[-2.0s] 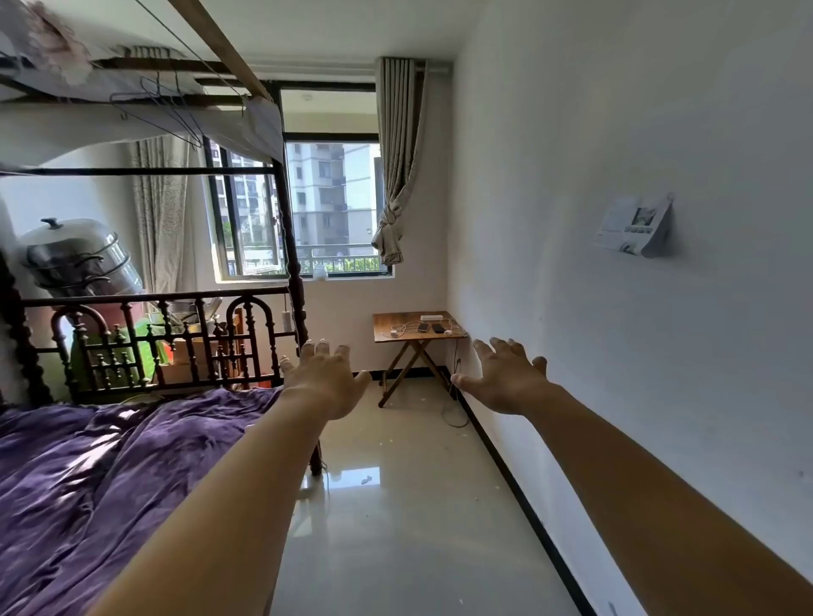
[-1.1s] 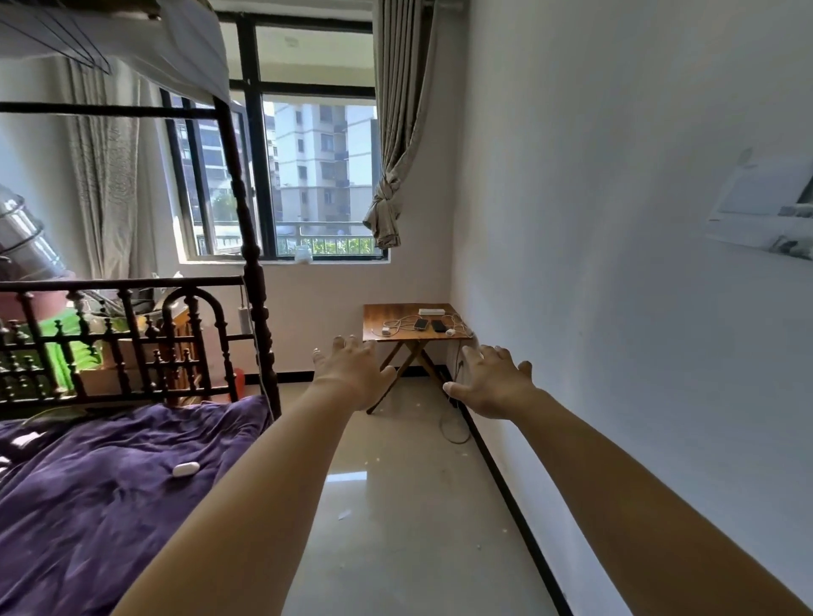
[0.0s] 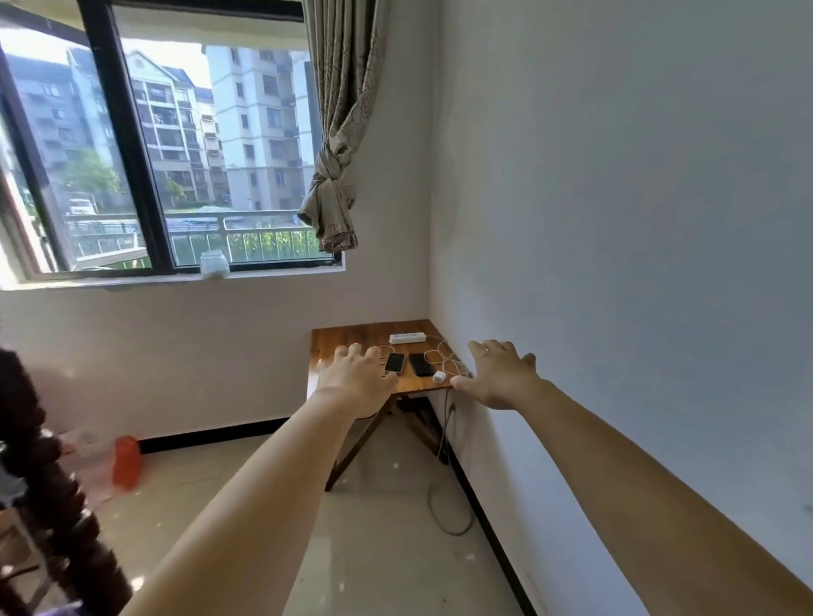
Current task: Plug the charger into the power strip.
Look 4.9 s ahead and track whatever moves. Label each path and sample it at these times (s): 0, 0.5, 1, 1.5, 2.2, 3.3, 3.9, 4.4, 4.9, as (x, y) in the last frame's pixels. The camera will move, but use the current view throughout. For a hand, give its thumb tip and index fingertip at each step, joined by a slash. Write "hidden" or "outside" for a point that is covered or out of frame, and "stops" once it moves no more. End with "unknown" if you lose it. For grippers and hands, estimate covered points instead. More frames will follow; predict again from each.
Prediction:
small white charger plug: (440, 376) (440, 376) (440, 376) (440, 376) (434, 374) (423, 321) (419, 330) (413, 330) (411, 330)
thin white charging cable: (447, 361) (447, 361) (447, 361) (447, 361) (447, 361) (434, 341) (441, 358) stops
left hand: (392, 372)/(376, 348) (379, 309)/(372, 298) (398, 298)/(394, 290) (414, 317)/(409, 314) (409, 366)/(410, 363) (406, 345)/(410, 349) (405, 341)/(405, 333) stops
right hand: (454, 375)/(470, 341) (414, 316)/(427, 300) (423, 308)/(432, 299) (431, 324)/(438, 319) (433, 363)/(446, 358) (422, 313)/(421, 320) (418, 325)/(422, 328) (411, 327)/(416, 328) (409, 327)/(414, 327)

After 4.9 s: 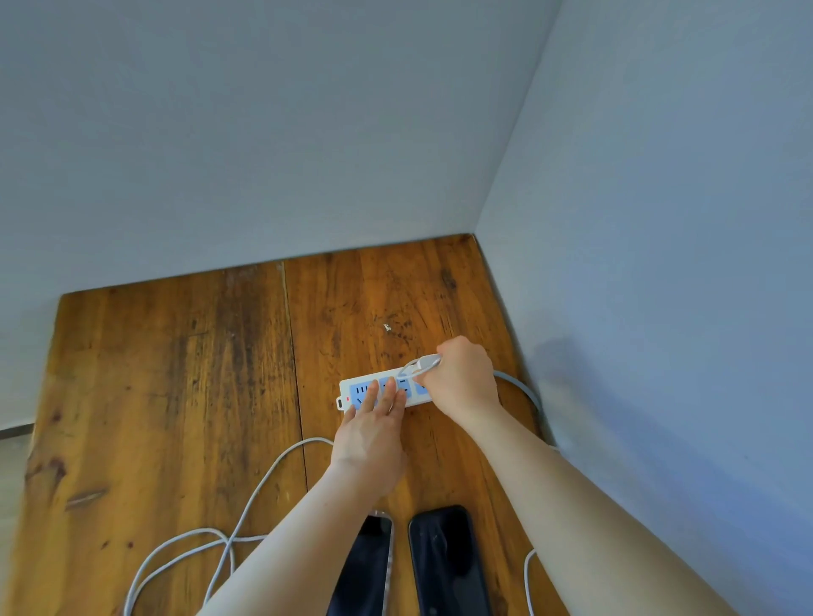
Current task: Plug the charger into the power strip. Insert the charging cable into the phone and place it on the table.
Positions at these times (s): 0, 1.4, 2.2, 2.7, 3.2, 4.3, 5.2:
black smartphone: (448, 565) (448, 565) (448, 565) (446, 565) (452, 576) outside outside
thin white charging cable: (530, 559) (572, 567) (572, 567) (583, 608) (586, 614) outside outside
left hand: (394, 439)/(398, 379) (468, 601)/(460, 526) outside outside/(407, 588) outside/(445, 615) outside outside
right hand: (415, 369)/(436, 353) (513, 590)/(530, 549) outside outside outside outside outside

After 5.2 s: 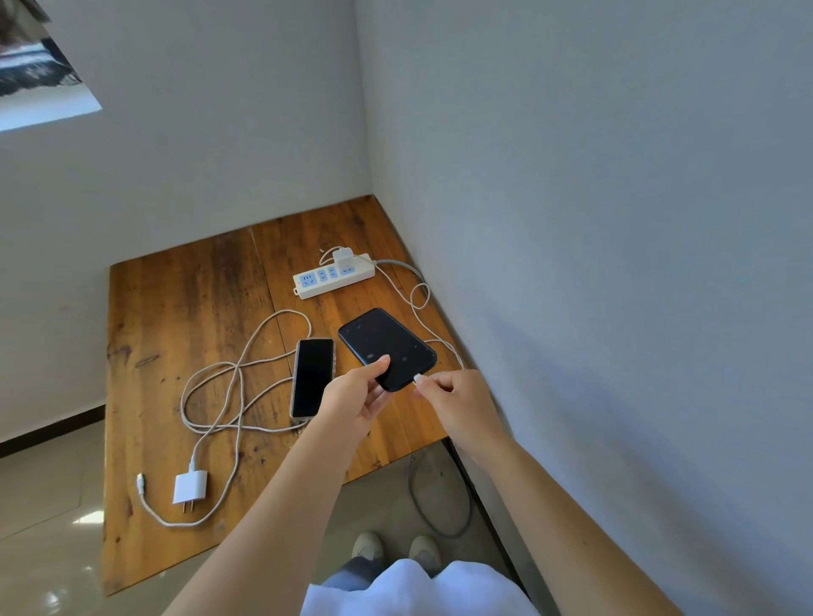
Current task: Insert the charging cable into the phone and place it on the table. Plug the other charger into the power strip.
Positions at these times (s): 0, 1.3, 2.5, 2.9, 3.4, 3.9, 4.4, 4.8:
black smartphone: (387, 349) (387, 351) (399, 342) (411, 336) (414, 351) stops
thin white charging cable: (438, 338) (437, 343) (441, 337) (448, 338) (450, 346) (446, 344) (448, 362) (448, 362)
left hand: (391, 361)/(380, 364) (375, 370)/(378, 368) (391, 357)/(388, 357) (404, 347)/(404, 348) (408, 363)/(407, 362) (378, 373)/(375, 368) (190, 500)/(178, 477) (159, 527)/(151, 496)
right hand: (418, 371)/(419, 400) (413, 402)/(410, 402) (420, 388)/(419, 389) (430, 375)/(427, 379) (432, 381)/(432, 389) (413, 383)/(417, 386) (262, 458)/(263, 460) (205, 489)/(168, 477)

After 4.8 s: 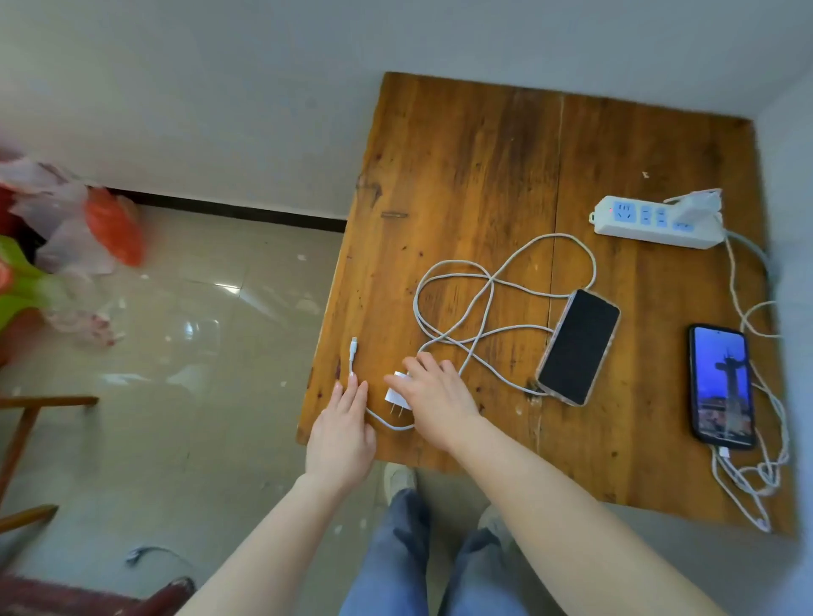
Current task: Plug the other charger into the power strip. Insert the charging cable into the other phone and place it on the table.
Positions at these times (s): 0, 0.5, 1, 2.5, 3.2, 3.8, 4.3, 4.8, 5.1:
large white charger plug: (399, 391) (476, 294) (646, 204) (630, 203) (624, 204) (623, 195) (637, 199) stops
long white charging cable: (470, 305) (450, 311) (462, 305) (469, 296) (467, 297) (464, 296) (464, 296) (468, 316) (466, 311)
left hand: (363, 415)/(361, 373) (391, 407)/(374, 384) (602, 288)/(595, 255) (618, 269)/(621, 225) (619, 265)/(625, 219) (597, 273)/(605, 217) (394, 380)/(380, 345) (324, 416)/(332, 372) (361, 385)/(354, 368)
right hand: (414, 402)/(386, 367) (460, 292)/(470, 284) (651, 196)/(661, 202) (636, 178)/(636, 191) (623, 182)/(632, 190) (625, 176)/(628, 170) (457, 331)/(446, 325) (375, 419)/(370, 407) (432, 371)/(421, 376)

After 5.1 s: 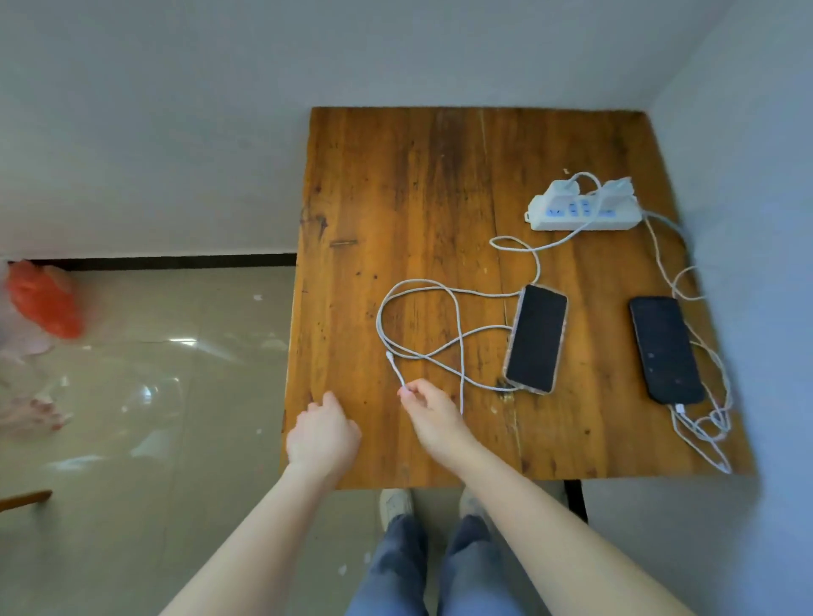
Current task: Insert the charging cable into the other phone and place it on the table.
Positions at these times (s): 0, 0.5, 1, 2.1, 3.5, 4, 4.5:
smartphone in clear case: (536, 338) (532, 338) (545, 346) (567, 329) (574, 333) (572, 326) (575, 326)
long white charging cable: (429, 324) (441, 326) (455, 325) (486, 347) (478, 351) (477, 352) (474, 345)
left hand: (339, 416)/(329, 401) (542, 358)/(514, 334) (558, 353)/(547, 359) (612, 353)/(573, 358) (599, 370)/(580, 363) (593, 364)/(579, 353) (595, 361)/(583, 350)
right hand: (407, 389)/(397, 396) (583, 402)/(566, 394) (633, 406)/(613, 405) (686, 396)/(675, 420) (668, 425)/(664, 455) (659, 420)/(657, 453) (656, 421)/(652, 449)

